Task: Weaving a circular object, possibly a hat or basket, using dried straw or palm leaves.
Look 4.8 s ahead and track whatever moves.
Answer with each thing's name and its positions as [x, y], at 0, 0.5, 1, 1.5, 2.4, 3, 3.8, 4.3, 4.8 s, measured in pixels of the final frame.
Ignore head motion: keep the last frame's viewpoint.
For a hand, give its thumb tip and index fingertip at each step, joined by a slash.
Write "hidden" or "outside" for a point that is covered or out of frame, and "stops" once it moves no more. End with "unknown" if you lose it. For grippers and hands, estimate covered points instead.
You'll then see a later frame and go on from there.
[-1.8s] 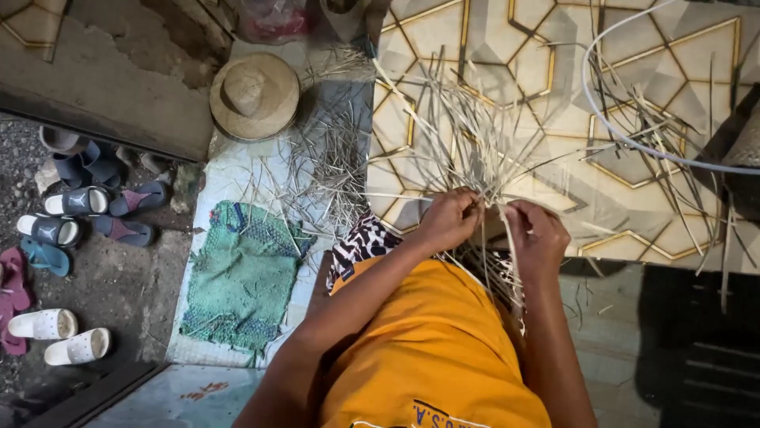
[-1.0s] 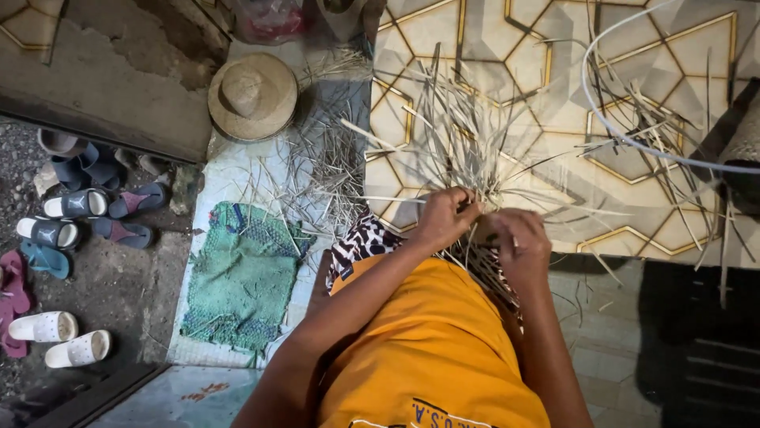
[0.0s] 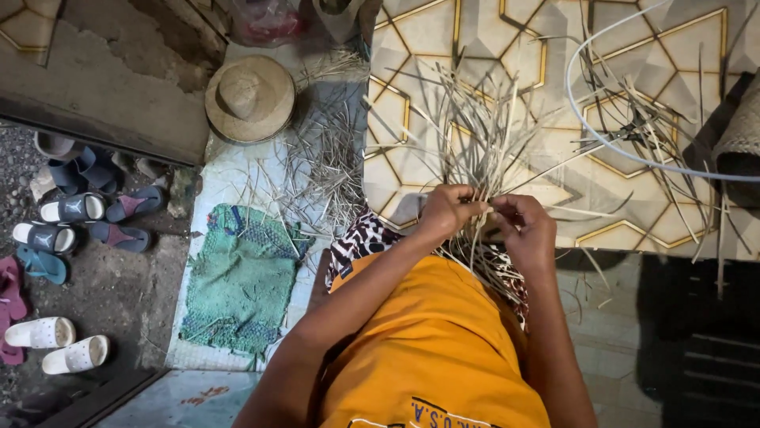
left hand: [480, 201]/[474, 194] [484, 198]/[482, 192] [493, 200]/[490, 188] [484, 205]/[487, 199] [480, 190]/[470, 193] [466, 199]/[463, 213] [476, 197]/[481, 191] [479, 199]/[487, 193] [467, 196]/[472, 195]
right hand: [489, 217]/[494, 201] [506, 198]/[509, 190] [495, 205]/[503, 198] [495, 213]/[494, 209] [477, 220]/[483, 225] [482, 217]/[480, 221] [508, 204]/[506, 194] [501, 196]/[491, 192] [603, 169]/[602, 158]

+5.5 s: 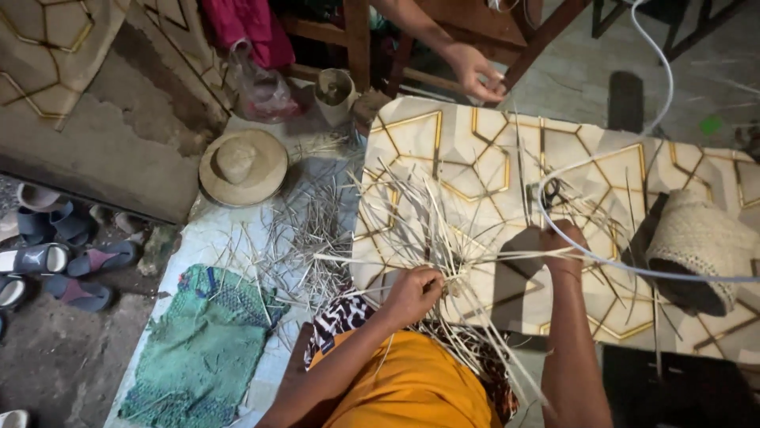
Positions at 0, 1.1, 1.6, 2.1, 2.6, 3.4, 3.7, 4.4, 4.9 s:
partly woven straw piece with loose strands: [451, 276] [453, 264] [470, 270] [473, 274] [472, 275] [481, 273] [479, 279] [476, 286] [479, 278]
left hand: [439, 279]/[445, 278] [444, 271]/[440, 287] [458, 280]/[465, 276] [464, 287]/[469, 283] [455, 274]/[465, 275] [472, 282]/[477, 271] [467, 291]/[476, 285] [468, 293]/[470, 298] [468, 285]/[478, 279]
right hand: [544, 229]/[548, 233] [608, 147]/[610, 137] [488, 288]/[479, 265] [474, 281]/[477, 277] [476, 294]/[472, 291] [491, 285]/[486, 282] [480, 283]/[485, 277] [483, 293]/[483, 289] [485, 287]/[487, 281]

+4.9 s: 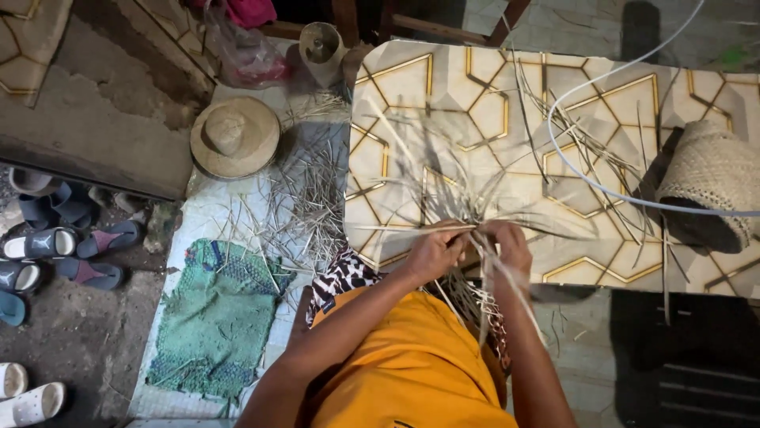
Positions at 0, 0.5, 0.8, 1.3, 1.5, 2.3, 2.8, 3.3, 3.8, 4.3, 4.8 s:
left hand: [463, 238]/[473, 231] [471, 239]/[446, 265] [464, 258]/[467, 260] [467, 247]/[457, 262] [476, 247]/[464, 263] [466, 248]/[462, 248] [470, 244]/[467, 235] [477, 244]/[465, 255] [467, 243]/[470, 238] [471, 243]/[458, 254] [474, 248]/[463, 251]
right hand: [481, 238]/[482, 231] [474, 260]/[471, 255] [483, 245]/[480, 246] [478, 242]/[487, 243] [495, 246]/[490, 245] [475, 254]/[492, 248] [475, 259]/[489, 252] [486, 246]/[478, 234] [484, 248]/[473, 243] [468, 265]/[452, 260] [469, 261]/[474, 279]

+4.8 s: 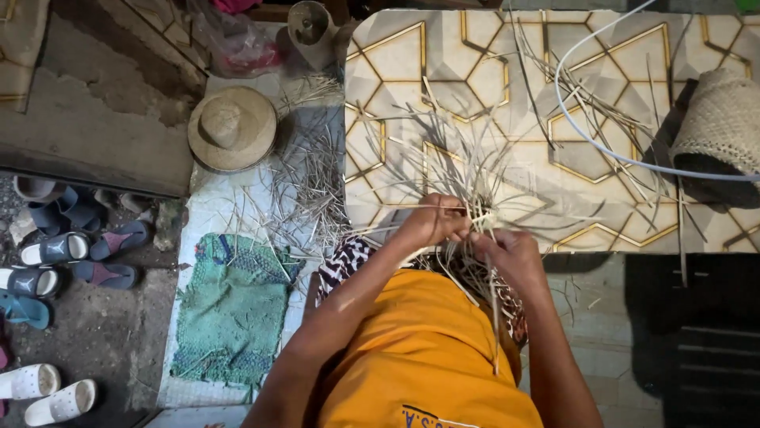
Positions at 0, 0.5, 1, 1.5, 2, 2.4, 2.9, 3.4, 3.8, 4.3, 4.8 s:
left hand: [474, 224]/[464, 227] [466, 220]/[469, 227] [474, 221]/[472, 221] [472, 222]/[471, 220] [464, 217]/[470, 215] [398, 205]/[408, 200] [460, 221]/[462, 211] [459, 235]/[467, 230] [466, 223]/[473, 228] [469, 224]/[477, 213] [467, 227]/[469, 224]
right hand: [470, 237]/[476, 255] [474, 233]/[476, 239] [488, 228]/[481, 233] [485, 217]/[480, 212] [475, 213]/[478, 210] [478, 215]/[477, 208] [474, 217]/[473, 213] [475, 223]/[471, 224] [478, 238]/[474, 233] [482, 221]/[485, 216] [489, 227]/[480, 224]

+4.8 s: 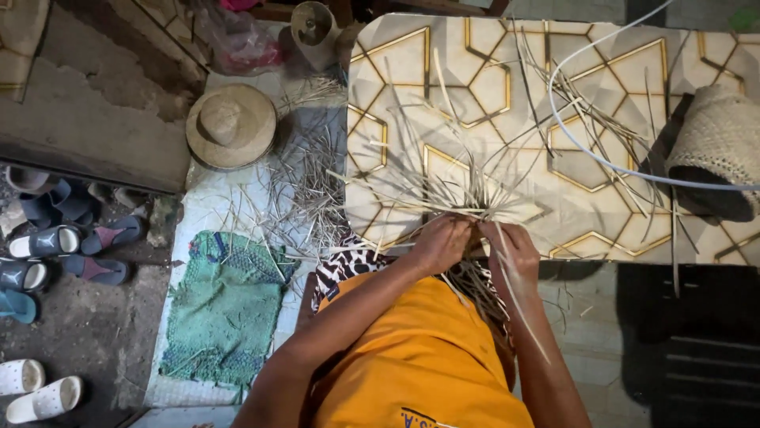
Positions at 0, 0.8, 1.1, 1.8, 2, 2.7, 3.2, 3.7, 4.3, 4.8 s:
left hand: [469, 231]/[470, 228] [470, 221]/[460, 237] [472, 228]/[462, 238] [468, 222]/[460, 235] [475, 226]/[462, 239] [479, 224]/[470, 228] [462, 220]/[460, 220] [492, 219]/[479, 227] [470, 240]/[461, 229] [472, 232]/[472, 225]
right hand: [492, 232]/[483, 228] [484, 242]/[474, 236] [495, 224]/[496, 217] [489, 245]/[484, 240] [494, 246]/[479, 242] [482, 229]/[477, 218] [470, 246]/[460, 239] [479, 243]/[480, 267] [480, 245]/[482, 267] [477, 245]/[474, 258]

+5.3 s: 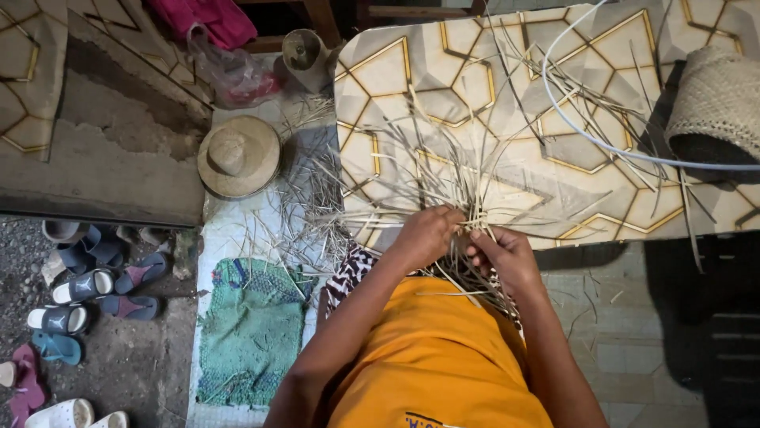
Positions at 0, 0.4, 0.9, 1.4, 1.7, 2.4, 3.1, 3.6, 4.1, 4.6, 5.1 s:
partly woven straw piece with loose strands: [473, 221] [470, 221] [467, 219] [470, 218] [467, 215] [459, 208] [453, 212] [452, 223] [460, 226] [459, 227] [466, 228]
left hand: [461, 226]/[465, 216] [467, 224]/[451, 231] [457, 222]/[456, 225] [462, 227]/[463, 227] [458, 227]/[461, 222] [461, 226]/[462, 217] [442, 222]/[450, 220] [450, 230]/[452, 216] [456, 236]/[457, 223] [452, 231]/[457, 227] [461, 238]/[463, 232]
right hand: [474, 232]/[471, 243] [469, 233]/[466, 245] [467, 232]/[463, 242] [483, 232]/[480, 234] [476, 219]/[468, 214] [461, 216]/[457, 207] [464, 218]/[461, 218] [465, 231]/[457, 229] [463, 229]/[466, 221] [463, 247]/[461, 244] [471, 233]/[478, 221]

